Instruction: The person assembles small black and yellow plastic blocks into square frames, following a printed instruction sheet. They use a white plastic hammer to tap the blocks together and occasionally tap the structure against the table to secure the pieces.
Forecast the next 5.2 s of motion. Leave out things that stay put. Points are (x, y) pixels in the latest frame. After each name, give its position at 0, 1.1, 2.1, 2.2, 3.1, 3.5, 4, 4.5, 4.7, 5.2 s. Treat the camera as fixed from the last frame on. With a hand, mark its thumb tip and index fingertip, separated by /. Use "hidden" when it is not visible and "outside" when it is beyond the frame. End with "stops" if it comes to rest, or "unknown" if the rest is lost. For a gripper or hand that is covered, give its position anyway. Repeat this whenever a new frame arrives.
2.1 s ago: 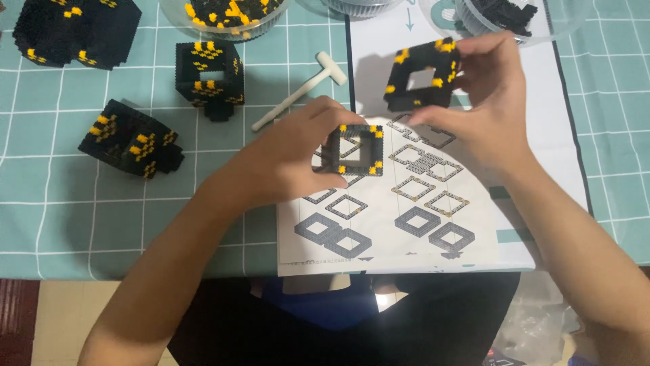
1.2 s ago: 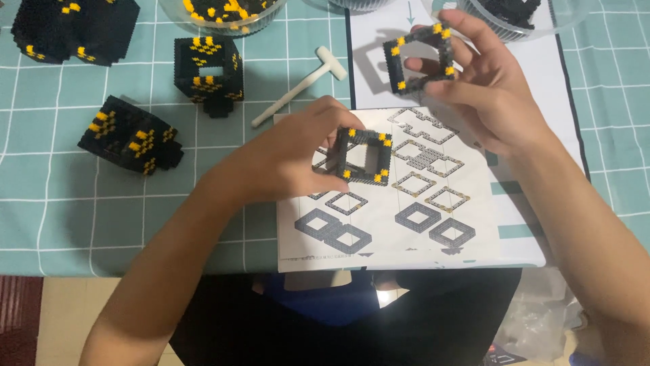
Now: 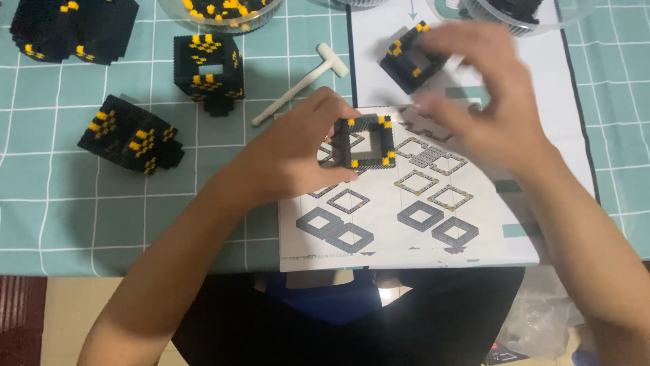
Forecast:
black and yellow square block frame: (366, 142) (365, 148) (364, 147) (363, 148) (359, 159) (365, 157) (375, 157) (374, 160) (376, 162) (384, 163)
white plastic hammer: (302, 84) (325, 96) (333, 172) (333, 175) (322, 181) (321, 189) (332, 184) (352, 188) (367, 184) (328, 183)
left hand: (352, 181)/(356, 127) (281, 146)/(306, 107) (300, 193)/(321, 165) (296, 188)/(322, 167) (291, 211)/(305, 179) (293, 214)/(308, 185) (302, 207)/(322, 179) (320, 208)/(341, 180) (340, 200)/(354, 178) (304, 211)/(316, 180)
right hand: (418, 95)/(428, 43) (378, 179)/(362, 119) (377, 184)/(359, 118) (384, 187)/(359, 118) (383, 183)/(358, 141) (378, 187)/(383, 163) (383, 207)/(379, 140) (394, 205)/(359, 134) (392, 206)/(359, 138) (409, 186)/(383, 170)

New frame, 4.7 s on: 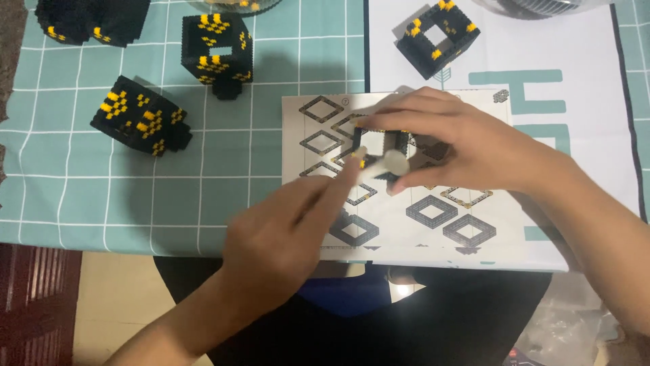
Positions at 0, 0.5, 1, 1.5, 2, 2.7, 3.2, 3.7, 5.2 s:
black and yellow square block frame: (382, 150) (390, 153) (376, 142) (376, 150) (374, 150) (374, 150) (366, 159) stops
white plastic hammer: (366, 173) (325, 171) (341, 174) (352, 185) (358, 182) (357, 182) (344, 185) (341, 195) (368, 195)
left hand: (337, 189)/(351, 166) (298, 200)/(310, 167) (316, 196)/(327, 167) (317, 203)/(340, 179) (331, 204)/(352, 171) (323, 200)/(345, 175) (309, 212)/(328, 182) (307, 229)/(324, 195) (350, 227)/(358, 194)
right hand: (398, 199)/(363, 124) (417, 179)/(389, 160) (375, 185)/(388, 149) (406, 186)/(384, 143) (403, 189)/(386, 145) (404, 191)/(386, 145) (403, 194)/(383, 150) (402, 193)/(383, 152) (403, 187)/(387, 153)

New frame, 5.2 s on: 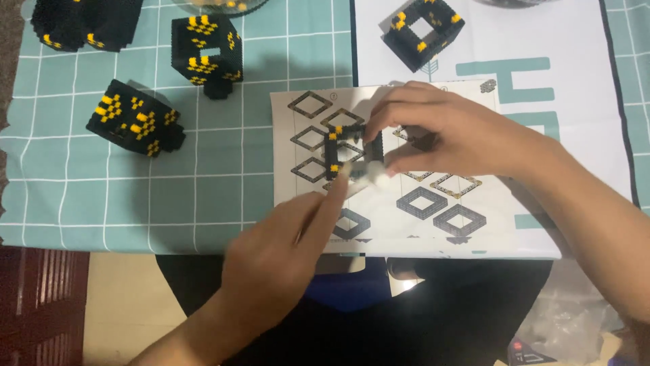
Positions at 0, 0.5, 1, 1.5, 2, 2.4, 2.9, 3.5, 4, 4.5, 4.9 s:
black and yellow square block frame: (353, 151) (351, 150) (347, 149) (348, 150) (348, 151) (393, 147) (368, 155) (368, 145) (337, 41) (324, 26) (324, 26)
black and yellow square block frame: (422, 33) (422, 33) (422, 33) (422, 33) (422, 33) (422, 33) (422, 33) (422, 33) (422, 33) (402, 30) (395, 41)
white plastic hammer: (352, 186) (317, 183) (320, 190) (336, 188) (339, 181) (338, 185) (348, 189) (285, 168) (251, 185) stops
left hand: (336, 219)/(341, 185) (308, 222)/(301, 184) (302, 227)/(305, 192) (323, 228)/(323, 191) (306, 211)/(321, 175) (311, 215)/(321, 182) (332, 220)/(336, 187) (262, 191)/(277, 156) (333, 78)/outside (401, 66)/outside (384, 77)/outside
right hand: (388, 178)/(372, 145) (378, 180)/(374, 163) (382, 175)/(362, 164) (385, 173)/(386, 168) (382, 176)/(364, 151) (381, 206)/(380, 161) (394, 200)/(369, 151) (391, 175)/(367, 111) (408, 81)/outside (378, 74)/outside (400, 86)/outside

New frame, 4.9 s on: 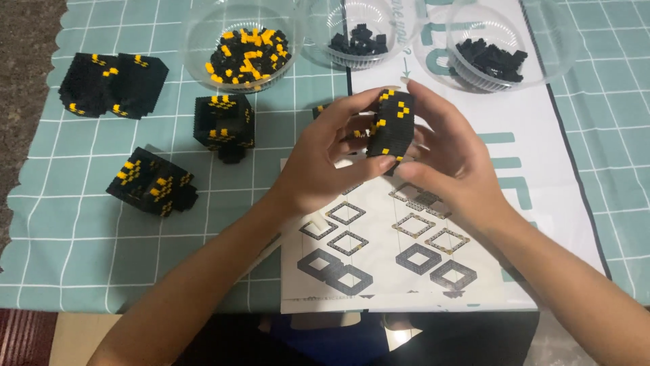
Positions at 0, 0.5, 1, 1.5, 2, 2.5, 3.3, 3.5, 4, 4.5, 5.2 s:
black and yellow square block frame: (391, 125) (397, 142) (390, 150) (391, 148) (387, 164) (392, 176) (391, 179) (392, 177) (391, 162) (397, 174) (394, 180)
left hand: (387, 159)/(383, 94) (392, 178)/(380, 102) (384, 179)/(383, 121) (383, 156)/(391, 121) (401, 202)/(392, 124) (399, 213)/(399, 140) (399, 215)/(394, 144) (400, 205)/(400, 142) (408, 200)/(389, 131) (412, 209)/(404, 136) (409, 211)/(411, 156)
right hand: (400, 167)/(411, 86) (402, 183)/(415, 96) (397, 185)/(398, 113) (403, 161)/(394, 121) (408, 166)/(380, 161) (407, 181)/(387, 175) (408, 187)/(380, 164) (407, 186)/(378, 153) (409, 172)/(376, 162) (408, 183)/(391, 182) (404, 186)/(384, 181)

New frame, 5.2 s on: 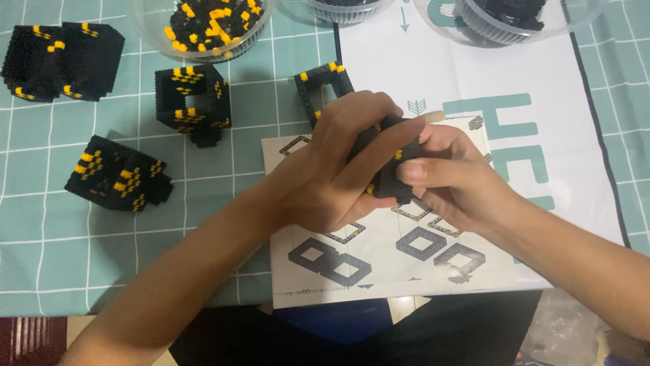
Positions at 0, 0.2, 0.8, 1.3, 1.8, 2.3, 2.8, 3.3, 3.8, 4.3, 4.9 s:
black and yellow square block frame: (392, 160) (390, 154) (387, 139) (383, 145) (385, 142) (388, 132) (378, 124) (382, 127) (382, 126) (380, 130) (379, 133)
left hand: (410, 195)/(412, 132) (416, 187)/(412, 125) (404, 195)/(385, 102) (398, 194)/(382, 109) (404, 184)/(384, 105) (407, 178)/(375, 97) (393, 161)/(370, 85) (399, 162)/(376, 91) (400, 164)/(382, 89) (402, 170)/(381, 90) (394, 161)/(383, 97)
right hand: (404, 169)/(381, 162) (404, 163)/(383, 162) (405, 180)/(383, 107) (407, 181)/(376, 129) (409, 176)/(376, 141) (420, 169)/(407, 180) (410, 157)/(382, 162) (411, 160)/(385, 156) (403, 157)/(379, 158) (403, 159)/(385, 157) (406, 156)/(385, 165)

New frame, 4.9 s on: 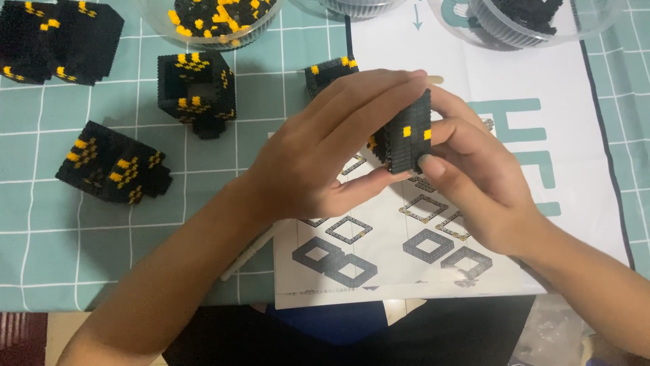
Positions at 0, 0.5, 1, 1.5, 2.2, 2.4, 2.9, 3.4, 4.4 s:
black and yellow square block frame: (402, 132) (408, 132) (404, 130) (406, 132) (412, 132) (412, 136) (413, 136) (420, 143) (420, 136)
left hand: (413, 163)/(414, 94) (423, 162)/(422, 97) (409, 153)/(416, 97) (407, 150)/(420, 100) (418, 153)/(425, 103) (413, 150)/(428, 108) (441, 177)/(431, 99) (434, 181)/(432, 116) (426, 185)/(425, 97)
right hand: (430, 158)/(406, 166) (427, 153)/(408, 160) (426, 152)/(400, 156) (431, 151)/(403, 161) (437, 148)/(418, 155) (432, 150)/(420, 163) (440, 141)/(430, 175) (445, 131)/(438, 155) (448, 151)/(417, 149)

